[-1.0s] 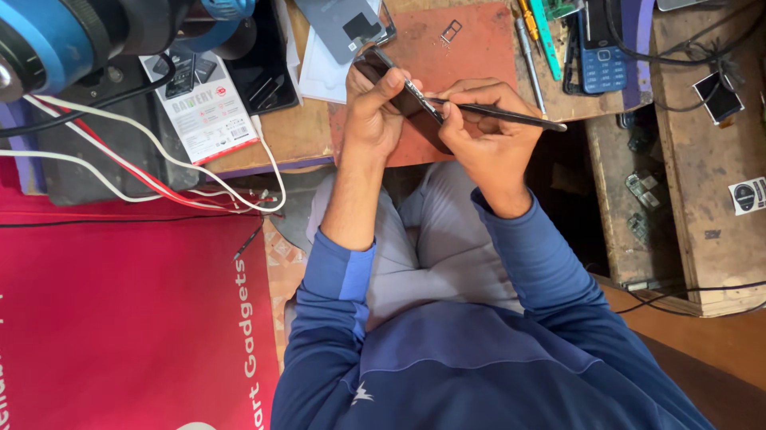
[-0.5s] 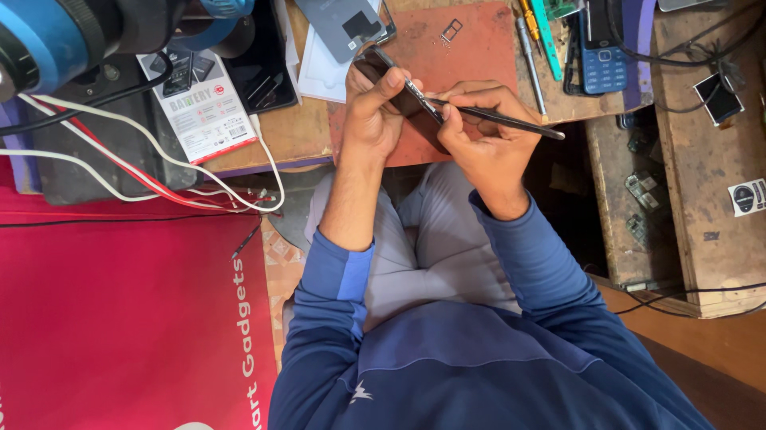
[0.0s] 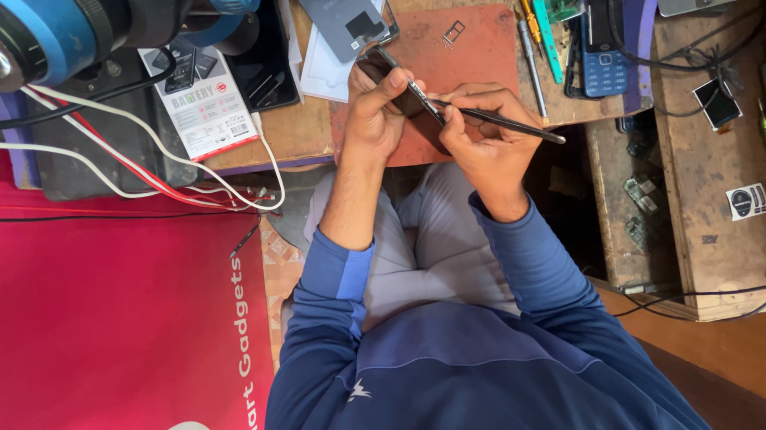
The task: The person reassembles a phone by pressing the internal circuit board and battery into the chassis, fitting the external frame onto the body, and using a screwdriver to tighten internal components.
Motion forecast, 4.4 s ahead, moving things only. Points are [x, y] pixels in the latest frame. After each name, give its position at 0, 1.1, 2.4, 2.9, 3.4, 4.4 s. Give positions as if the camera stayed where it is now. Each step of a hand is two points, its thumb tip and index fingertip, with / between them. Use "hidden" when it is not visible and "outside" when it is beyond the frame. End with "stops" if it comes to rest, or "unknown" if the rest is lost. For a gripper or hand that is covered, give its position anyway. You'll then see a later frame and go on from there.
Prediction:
black smartphone: [409, 97] [408, 97] [418, 100] [443, 137] [442, 236] [484, 153]
left hand: [400, 75]/[390, 62] [402, 74]/[390, 59] [400, 64]/[396, 55] [423, 99]/[418, 88] [429, 252]/[427, 213] [385, 231]/[393, 210]
right hand: [450, 107]/[460, 101] [450, 105]/[460, 97] [491, 85]/[500, 38] [455, 177]/[461, 150] [461, 270]/[453, 254] [498, 161]/[491, 148]

